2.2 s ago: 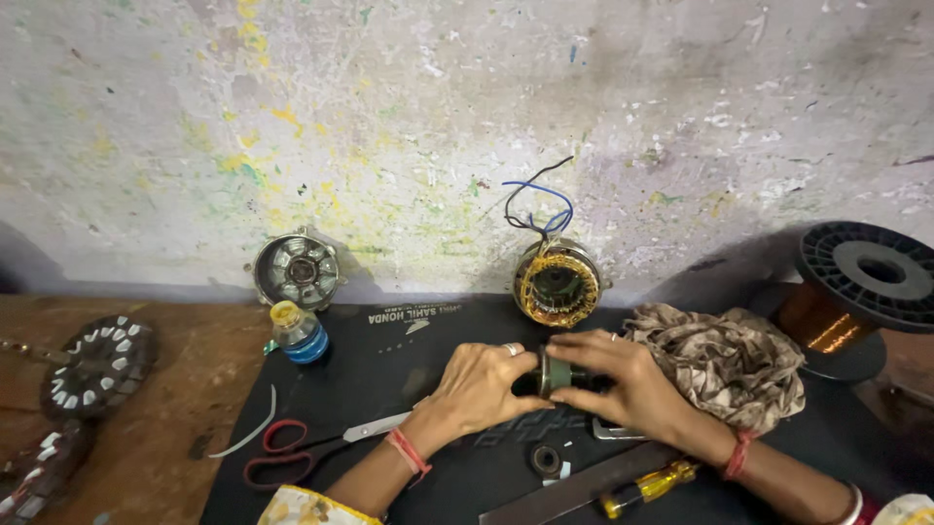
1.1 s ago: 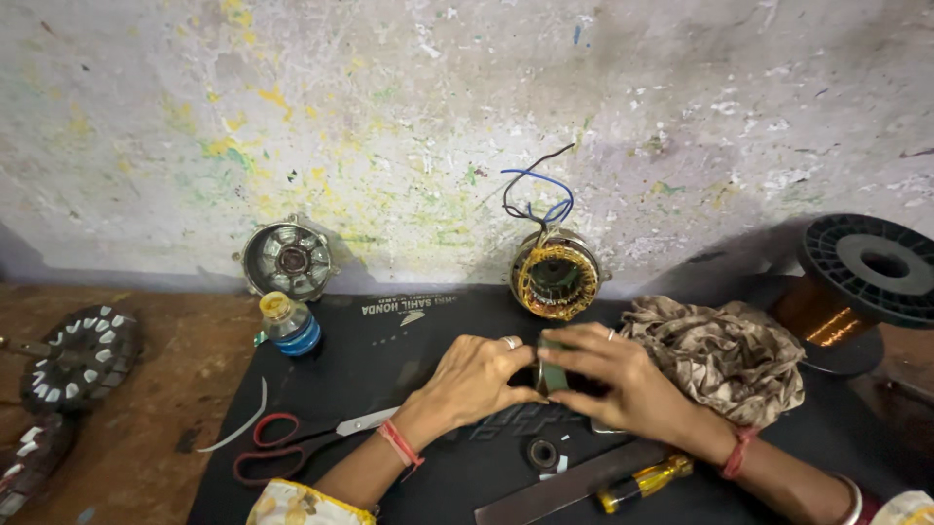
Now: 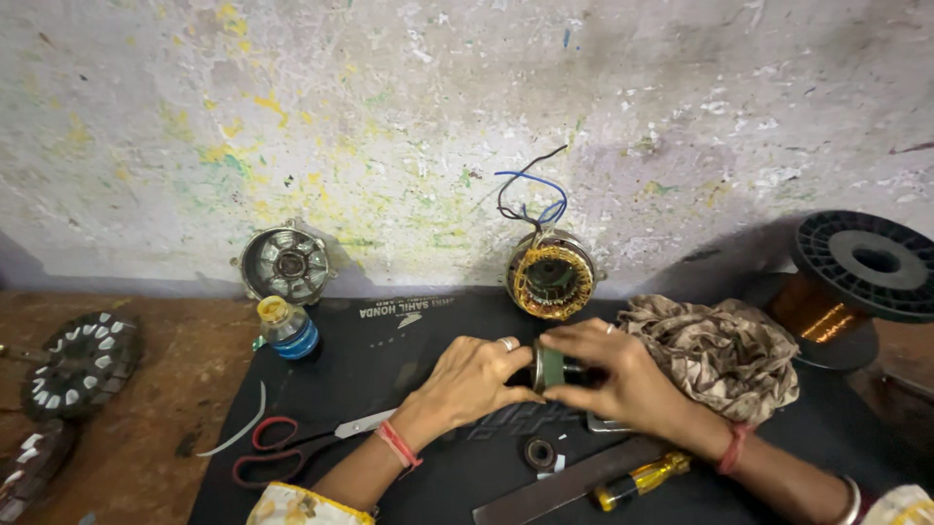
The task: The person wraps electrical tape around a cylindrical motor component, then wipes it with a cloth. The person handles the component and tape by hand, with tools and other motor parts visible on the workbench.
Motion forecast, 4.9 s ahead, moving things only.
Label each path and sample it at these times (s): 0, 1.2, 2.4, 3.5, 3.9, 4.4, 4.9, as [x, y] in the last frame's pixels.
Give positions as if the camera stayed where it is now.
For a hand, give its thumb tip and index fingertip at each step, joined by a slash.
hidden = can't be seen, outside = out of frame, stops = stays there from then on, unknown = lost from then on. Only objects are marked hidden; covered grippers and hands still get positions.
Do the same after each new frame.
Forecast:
right hand: [555, 396]/[546, 338] [556, 405]/[544, 344] [562, 407]/[539, 367] [555, 400]/[540, 352] [558, 408]/[542, 360] [561, 410]/[540, 367] [554, 404]/[535, 354]

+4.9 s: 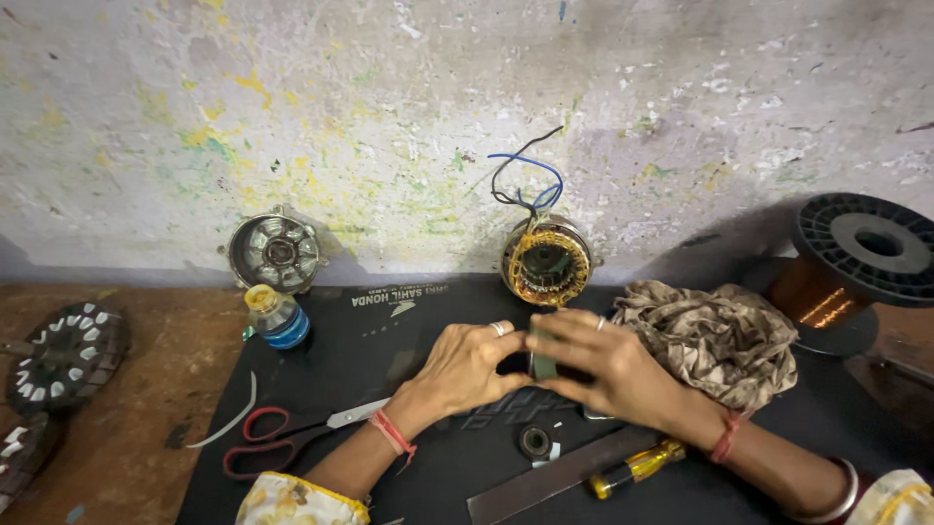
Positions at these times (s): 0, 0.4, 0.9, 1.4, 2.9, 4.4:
green strip of tape or sandpaper: [544, 357] [545, 361] [554, 337] [548, 351] [548, 336] [544, 365]
right hand: [550, 388]/[530, 337] [561, 394]/[533, 355] [552, 360]/[547, 313] [550, 380]/[537, 325] [551, 364]/[543, 312] [549, 379]/[534, 330]

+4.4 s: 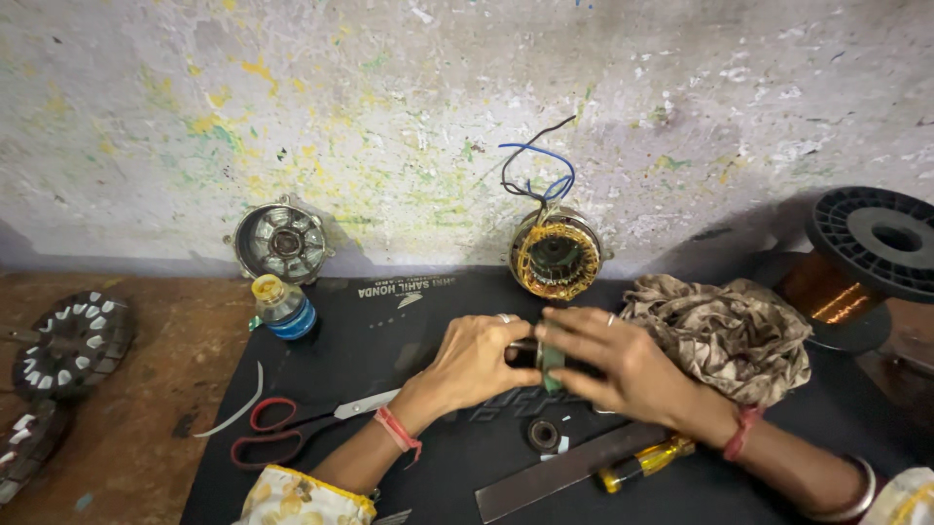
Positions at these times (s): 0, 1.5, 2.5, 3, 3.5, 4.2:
green strip of tape or sandpaper: [553, 362] [545, 353] [546, 344] [546, 341] [549, 343] [577, 326]
right hand: [558, 376]/[543, 326] [555, 375]/[542, 335] [553, 371]/[540, 330] [552, 368]/[542, 325] [552, 362]/[542, 319] [581, 316]/[570, 298]

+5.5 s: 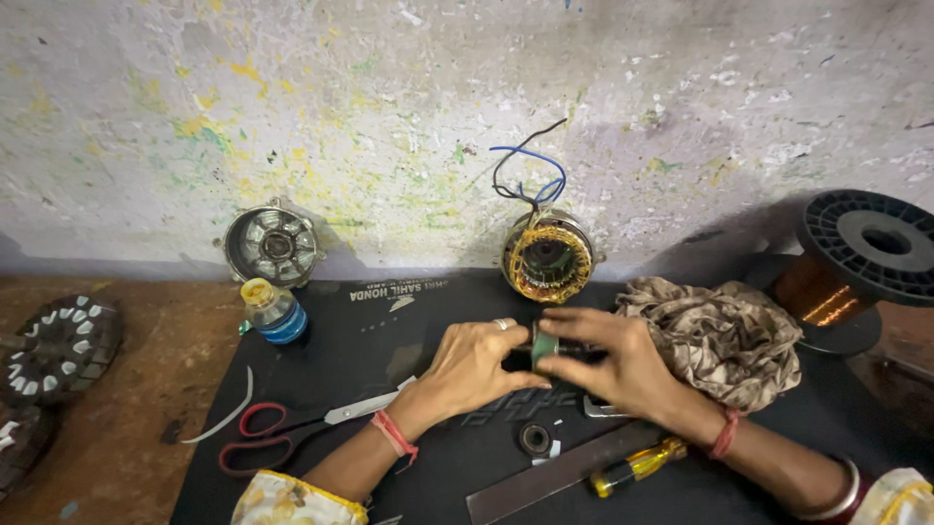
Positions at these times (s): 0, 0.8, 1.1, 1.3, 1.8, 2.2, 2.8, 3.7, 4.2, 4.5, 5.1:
right hand: [549, 365]/[545, 323] [547, 352]/[542, 328] [548, 384]/[540, 354] [546, 375]/[543, 346] [546, 378]/[542, 340] [548, 372]/[541, 322] [550, 345]/[543, 318] [553, 376]/[552, 334] [552, 375]/[552, 335] [549, 345]/[550, 328] [547, 349]/[545, 326]

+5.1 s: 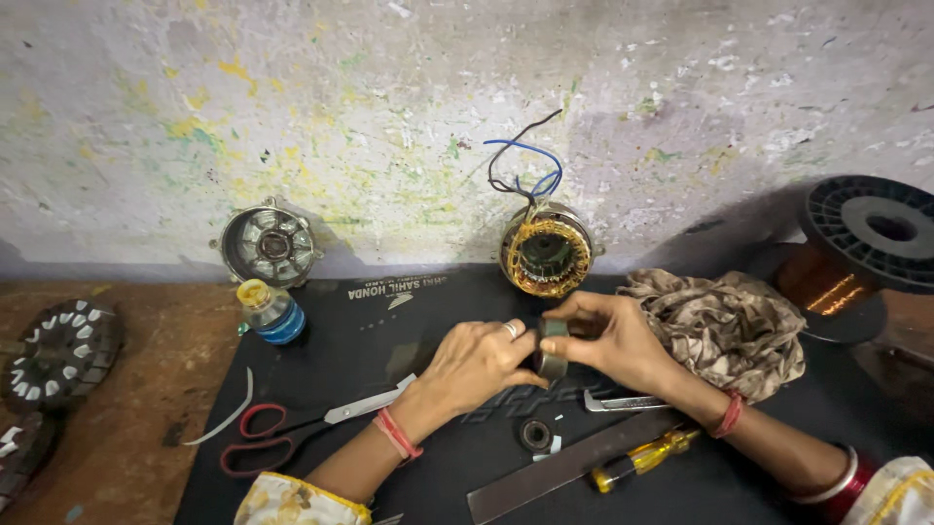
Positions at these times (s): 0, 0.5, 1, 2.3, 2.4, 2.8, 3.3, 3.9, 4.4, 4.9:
green strip of tape or sandpaper: [555, 332] [551, 331] [541, 343] [544, 339] [542, 347] [548, 337] [548, 333] [536, 351] [578, 304] [560, 321]
right hand: [546, 345]/[544, 321] [549, 348]/[548, 322] [542, 364]/[529, 316] [547, 356]/[538, 313] [549, 375]/[531, 337] [548, 361]/[542, 313] [552, 355]/[548, 310] [552, 378]/[529, 355] [572, 319]/[570, 285] [560, 335]/[551, 304]

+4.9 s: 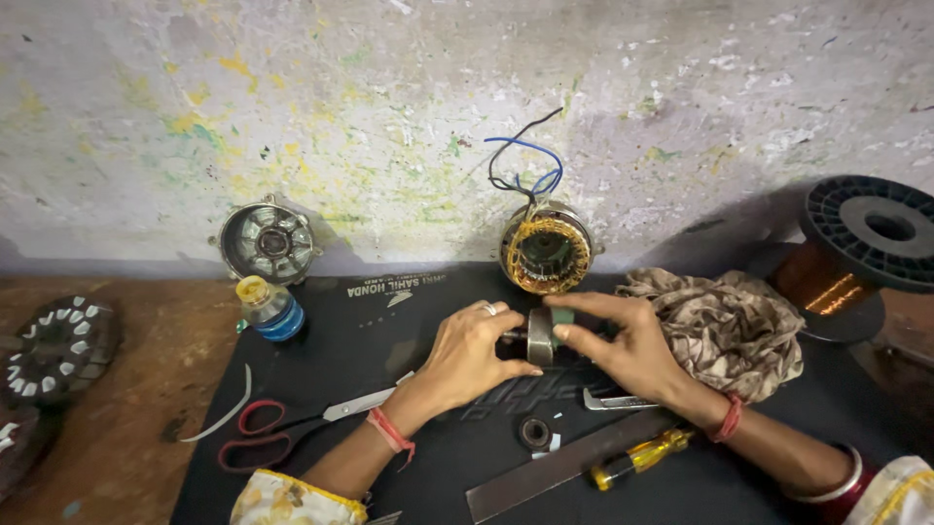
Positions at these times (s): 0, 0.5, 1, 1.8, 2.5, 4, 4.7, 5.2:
green strip of tape or sandpaper: [562, 319] [554, 336] [553, 336] [553, 335] [567, 319] [542, 346] [541, 345] [548, 340]
left hand: [538, 374]/[521, 327] [485, 311]/[483, 279] [486, 311]/[482, 283] [485, 293]/[488, 284] [515, 350]/[511, 329] [533, 382]/[516, 345] stops
right hand: [561, 333]/[553, 302] [554, 343]/[547, 309] [554, 345]/[547, 310] [554, 342]/[547, 309] [570, 310]/[564, 289] [545, 347]/[539, 312] [546, 374]/[535, 336] [550, 340]/[539, 312]

